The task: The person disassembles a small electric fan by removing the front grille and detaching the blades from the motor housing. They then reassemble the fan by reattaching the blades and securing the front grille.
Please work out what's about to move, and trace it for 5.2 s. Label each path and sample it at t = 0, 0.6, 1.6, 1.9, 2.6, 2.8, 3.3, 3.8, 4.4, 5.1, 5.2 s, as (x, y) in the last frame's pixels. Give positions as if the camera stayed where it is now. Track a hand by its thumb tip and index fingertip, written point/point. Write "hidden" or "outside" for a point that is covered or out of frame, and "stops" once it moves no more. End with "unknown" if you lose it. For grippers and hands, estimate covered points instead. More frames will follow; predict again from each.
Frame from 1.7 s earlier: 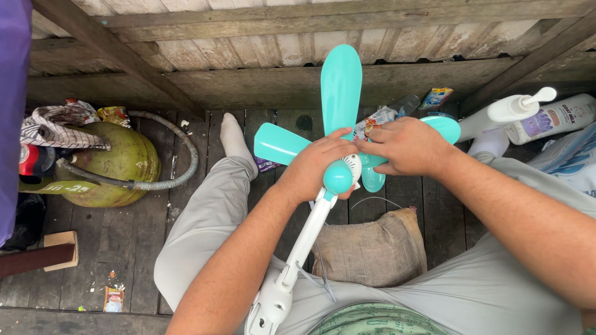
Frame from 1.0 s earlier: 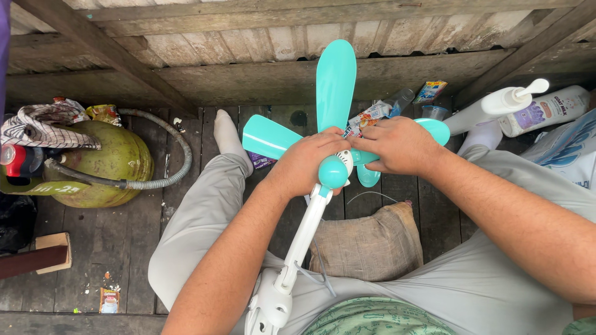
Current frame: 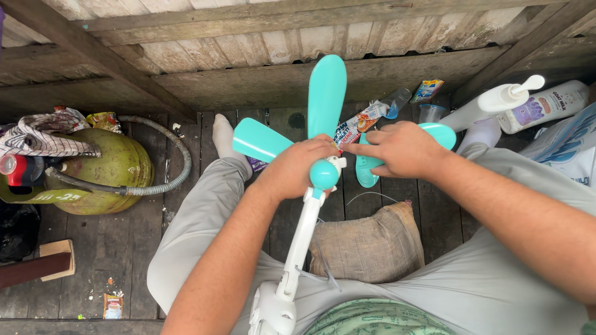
white clip fan body with teal joint: (307, 220) (304, 217) (302, 220) (302, 214) (303, 219) (305, 221) (312, 221) (307, 207) (306, 213) (312, 216) (310, 216)
teal fan blade: (419, 141) (392, 143) (366, 150) (360, 149) (360, 164) stops
teal fan blade: (327, 98) (316, 85) (315, 81) (317, 78) (326, 84) (329, 81) (341, 81) (364, 77) (398, 105) (415, 132) (415, 133)
teal fan blade: (263, 141) (254, 137) (250, 132) (251, 128) (259, 131) (262, 133) (268, 137) (277, 104) (308, 95) (328, 101) (328, 100)
left hand: (327, 192)/(337, 155) (324, 183)/(331, 148) (313, 175)/(328, 144) (314, 172)/(328, 140) (324, 175)/(336, 151) (325, 193)/(339, 153) (339, 192)/(342, 139) (349, 178)/(325, 132) (339, 183)/(338, 143) (332, 183)/(347, 153) (324, 187)/(344, 153)
right hand: (376, 171)/(343, 146) (365, 164)/(347, 117) (372, 145)/(378, 139) (367, 151)/(375, 145) (360, 129)/(364, 124) (354, 100)/(347, 106) (345, 126)/(342, 125) (352, 116)/(348, 115) (369, 171)/(367, 150) (376, 171)/(359, 147) (376, 170)/(359, 147)

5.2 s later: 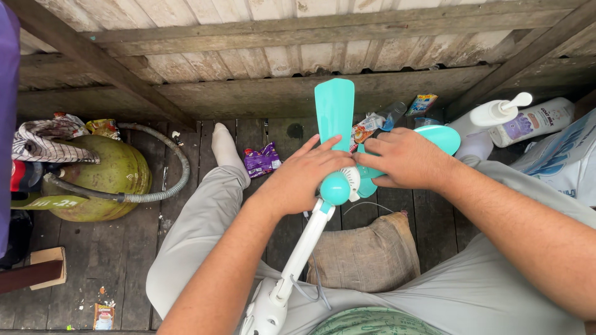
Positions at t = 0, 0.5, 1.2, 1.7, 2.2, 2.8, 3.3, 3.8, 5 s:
white clip fan body with teal joint: (315, 228) (319, 226) (315, 231) (315, 232) (312, 232) (313, 225) (323, 222) (305, 207) (305, 212)
teal fan blade: (419, 147) (421, 147) (421, 159) (418, 170) (415, 169) (421, 159) (423, 161) (417, 165) (411, 179)
teal fan blade: (334, 114) (335, 115) (343, 119) (347, 125) (347, 124) (353, 109) (362, 108) (351, 114) (349, 141)
left hand: (329, 199)/(349, 166) (318, 204)/(351, 168) (345, 210)/(351, 191) (344, 211)/(347, 192) (340, 211)/(348, 192) (325, 152)/(344, 142) (330, 163)/(350, 148) (348, 205)/(329, 153) (338, 204)/(331, 181)
right hand: (380, 183)/(363, 160) (381, 186)/(353, 160) (376, 192)/(355, 165) (361, 195)/(360, 171) (361, 196)/(355, 171) (359, 188)/(356, 163) (359, 187)/(355, 161) (355, 194)/(355, 163) (365, 208)/(358, 178)

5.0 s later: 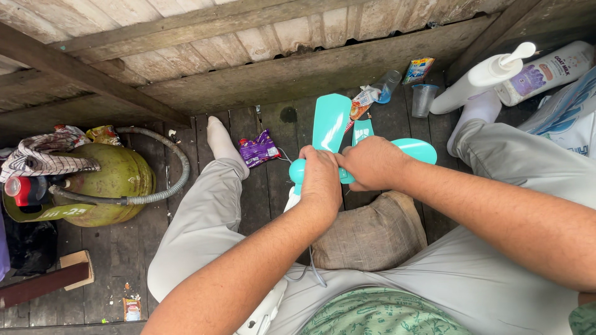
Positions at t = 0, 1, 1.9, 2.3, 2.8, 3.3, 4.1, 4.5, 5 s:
white clip fan body with teal joint: (293, 200) (294, 202) (294, 200) (293, 195) (297, 216) (300, 221) (300, 224) (297, 221) (290, 221)
teal fan blade: (399, 155) (399, 154) (401, 163) (401, 158) (398, 157) (380, 174) (369, 175) (383, 167) (385, 137)
teal fan blade: (331, 123) (334, 128) (337, 129) (336, 124) (329, 118) (325, 123) (320, 127) (312, 124) (293, 113)
left hand: (326, 189)/(317, 166) (318, 190)/(319, 168) (314, 194)/(320, 168) (315, 187)/(320, 161) (327, 173)/(329, 170) (334, 163)/(330, 179) (336, 174)/(325, 179) (326, 164)/(319, 176) (314, 154)/(312, 167)
right hand: (353, 189)/(344, 160) (360, 190)/(345, 161) (358, 194)/(348, 162) (357, 191)/(342, 159) (355, 183)/(343, 156) (348, 181)/(339, 165) (353, 179)/(336, 171) (352, 159)/(340, 144) (380, 119)/(371, 100)

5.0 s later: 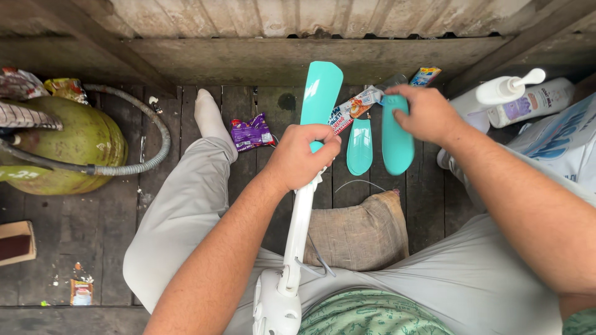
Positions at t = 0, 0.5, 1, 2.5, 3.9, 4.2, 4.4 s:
white clip fan body with teal joint: (302, 209) (300, 199) (302, 195) (314, 220) (304, 162) (299, 159) (299, 159)
teal fan blade: (397, 135) (371, 148) (358, 143) hidden (361, 138) stops
teal fan blade: (320, 93) (314, 70) (326, 70) (381, 90) (381, 97) stops
left hand: (338, 141)/(331, 155) (334, 148)/(324, 155) (335, 148)/(324, 157) (364, 174)/(350, 185) (309, 111)/(310, 131) (290, 100)/(296, 123) (289, 99)/(295, 122)
right hand: (396, 115)/(389, 94) (367, 130)/(369, 128) (356, 125)/(365, 119) (368, 159)/(355, 147) (396, 120)/(396, 108) (404, 113)/(401, 109) (408, 109)/(405, 103)

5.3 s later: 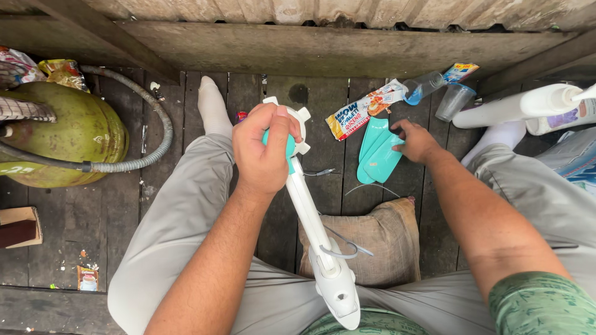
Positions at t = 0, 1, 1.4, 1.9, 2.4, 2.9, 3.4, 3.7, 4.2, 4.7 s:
white clip fan body with teal joint: (303, 200) (306, 196) (307, 194) (301, 197) (326, 168) (375, 133) (365, 141) (351, 146) (340, 147) (342, 96)
teal fan blade: (385, 157) (379, 147) (373, 151) stops
left hand: (283, 113)/(292, 135) (286, 115)/(296, 138) (284, 109)/(292, 132) (263, 96)/(273, 122) (272, 98)/(264, 102) (366, 185)/(361, 172) (358, 209)/(354, 187) (358, 212)/(352, 187) (347, 215)/(359, 187) (306, 149)/(308, 112)
right hand: (395, 150)/(395, 128) (389, 135)/(393, 129) (366, 117)/(371, 104) (303, 212)/(296, 178) (325, 172)/(318, 154) (373, 126)/(355, 102) (348, 140)/(345, 129) (339, 145)/(332, 148) (336, 149)/(331, 150) (325, 158)/(323, 132)

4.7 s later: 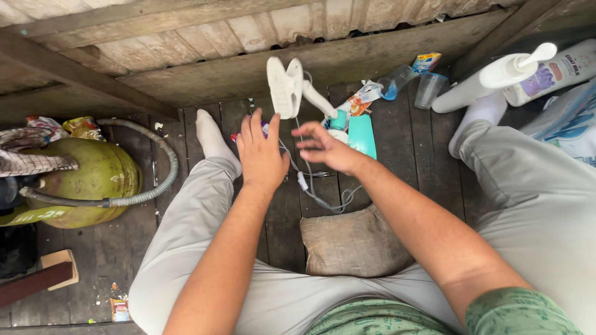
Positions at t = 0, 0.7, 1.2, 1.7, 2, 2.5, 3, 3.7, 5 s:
teal fan blade: (362, 140) (362, 140) (362, 140) (362, 141) (367, 124) (334, 120) (349, 135) (353, 145) (348, 146)
teal fan blade: hidden hidden hidden hidden hidden hidden hidden (332, 129) (367, 137)
left hand: (284, 151)/(277, 118) (318, 180)/(313, 172) (339, 176)/(337, 170) (349, 167)/(349, 160) (359, 145)/(349, 131) (337, 125)/(340, 120) (344, 134)/(345, 128) (342, 147)/(342, 140) (340, 151)/(338, 143)
right hand: (304, 156)/(299, 134) (353, 176)/(352, 173) (364, 151)/(381, 141) (364, 152)/(374, 148) (369, 135)/(380, 131) (336, 147)/(346, 130) (354, 139)/(357, 132) (360, 148)/(358, 144) (351, 151)/(347, 144)

